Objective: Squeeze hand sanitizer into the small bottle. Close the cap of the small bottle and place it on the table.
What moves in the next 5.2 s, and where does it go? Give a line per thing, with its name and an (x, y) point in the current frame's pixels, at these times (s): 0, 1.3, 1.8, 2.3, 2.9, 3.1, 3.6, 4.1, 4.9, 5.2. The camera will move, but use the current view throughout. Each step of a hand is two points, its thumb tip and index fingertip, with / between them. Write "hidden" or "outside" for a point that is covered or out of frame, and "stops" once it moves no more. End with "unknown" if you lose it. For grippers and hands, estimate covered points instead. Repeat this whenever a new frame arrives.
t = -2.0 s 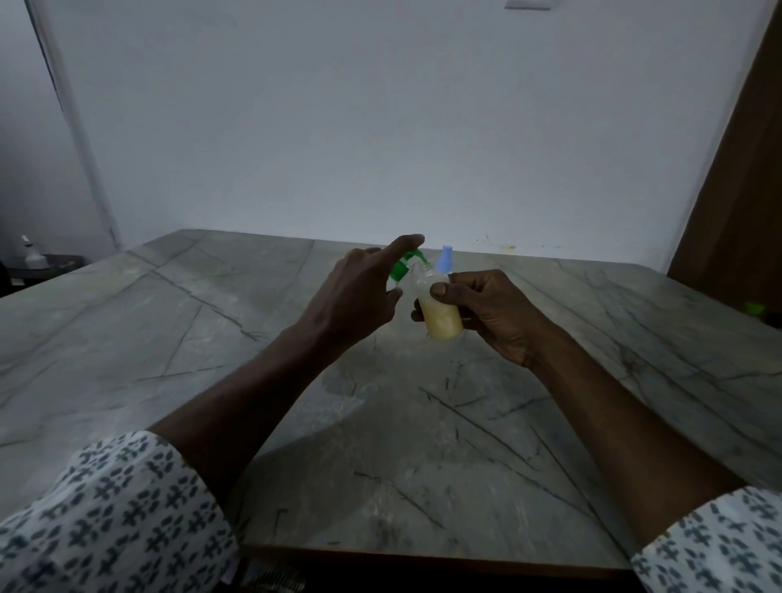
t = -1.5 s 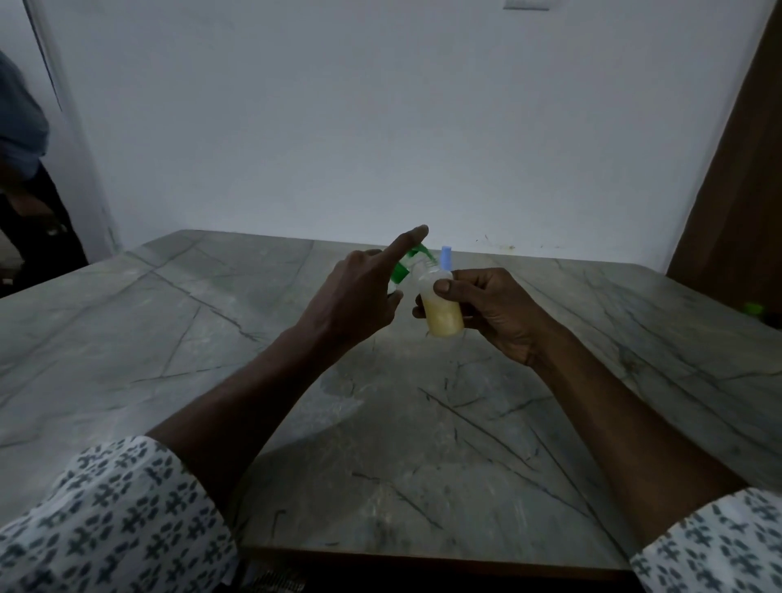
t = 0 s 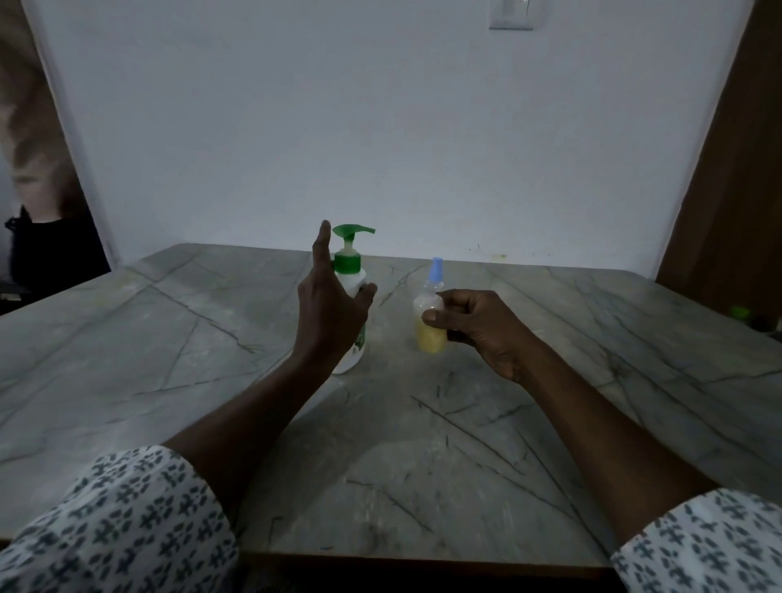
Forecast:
white spray cap with tube: hidden (492, 332) (492, 213) (469, 232) (431, 285) (431, 289) (427, 295) stops
left hand: (376, 285)/(323, 222) (445, 349)/(407, 299) (443, 346)/(423, 319) (443, 348)/(422, 317) (442, 348)/(423, 322) stops
right hand: (427, 316)/(424, 299) (501, 338)/(483, 319) (487, 231)/(489, 215) (467, 240)/(472, 223) (433, 299)/(429, 274) (434, 304)/(430, 269) (419, 315)/(433, 313) (424, 309)/(428, 297) (430, 308)/(431, 303) (423, 312)/(423, 301)

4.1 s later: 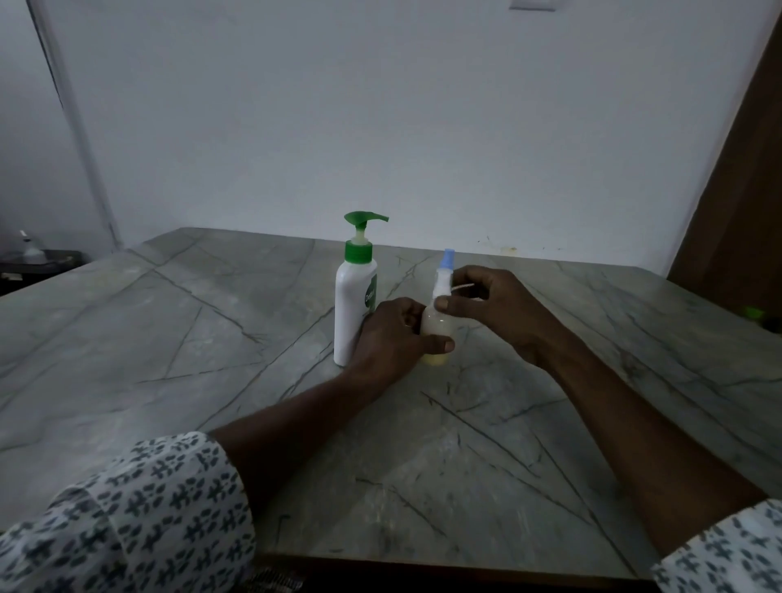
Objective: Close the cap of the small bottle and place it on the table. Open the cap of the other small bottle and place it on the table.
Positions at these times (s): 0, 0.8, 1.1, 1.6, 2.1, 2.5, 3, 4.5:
small bottle of yellow liquid: (437, 333) (437, 332) (437, 331) (438, 332) (489, 294) (505, 294) (514, 298) (520, 293)
white spray cap with tube: (442, 287) (443, 289) (442, 289) (443, 289) (506, 252) (510, 256) (521, 261) (522, 265)
small clear bottle: (446, 290) (446, 290) (446, 290) (446, 290) (446, 290) (446, 290) (446, 290) (440, 328)
blue spray cap with tube: (447, 259) (447, 259) (447, 259) (447, 259) (447, 259) (447, 259) (447, 259) (444, 290)
left hand: (454, 345)/(433, 318) (455, 345)/(432, 320) (455, 344)/(432, 319) (456, 344)/(433, 321) (438, 344)/(418, 304) (428, 333)/(431, 314) (428, 337)/(433, 318) (453, 343)/(430, 326)
right hand: (436, 303)/(440, 291) (443, 302)/(443, 297) (435, 306)/(435, 294) (434, 302)/(441, 304) (488, 261)/(496, 268) (498, 266)/(519, 282) (504, 276)/(527, 288) (425, 303)/(451, 305)

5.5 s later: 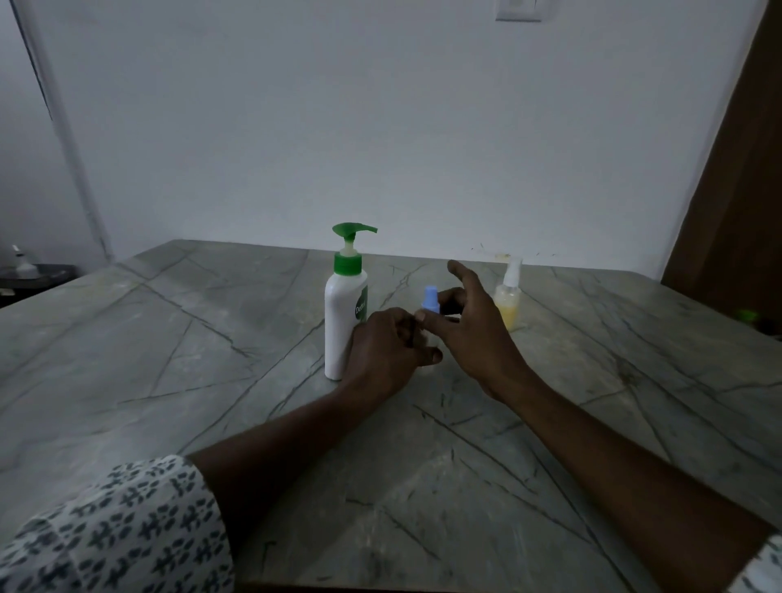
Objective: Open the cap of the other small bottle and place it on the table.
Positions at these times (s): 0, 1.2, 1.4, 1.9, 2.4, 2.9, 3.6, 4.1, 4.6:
blue spray cap with tube: (430, 300) (430, 301) (431, 298) (536, 205) (459, 334) (458, 338) (465, 337) (465, 334) hidden
left hand: (441, 354)/(421, 338) (441, 351)/(421, 332) (441, 353)/(421, 338) (445, 358)/(424, 335) (445, 357)/(422, 332) (448, 356)/(421, 320) (444, 359)/(423, 328) (443, 359)/(421, 327) (418, 350)/(409, 307)
right hand: (418, 309)/(449, 262) (424, 308)/(465, 257) (418, 309)/(428, 297) (525, 214)/(525, 204) (448, 328)/(468, 331) (450, 339)/(467, 330) (464, 345)/(466, 316) (484, 311)/(470, 292) (422, 344)/(429, 344)

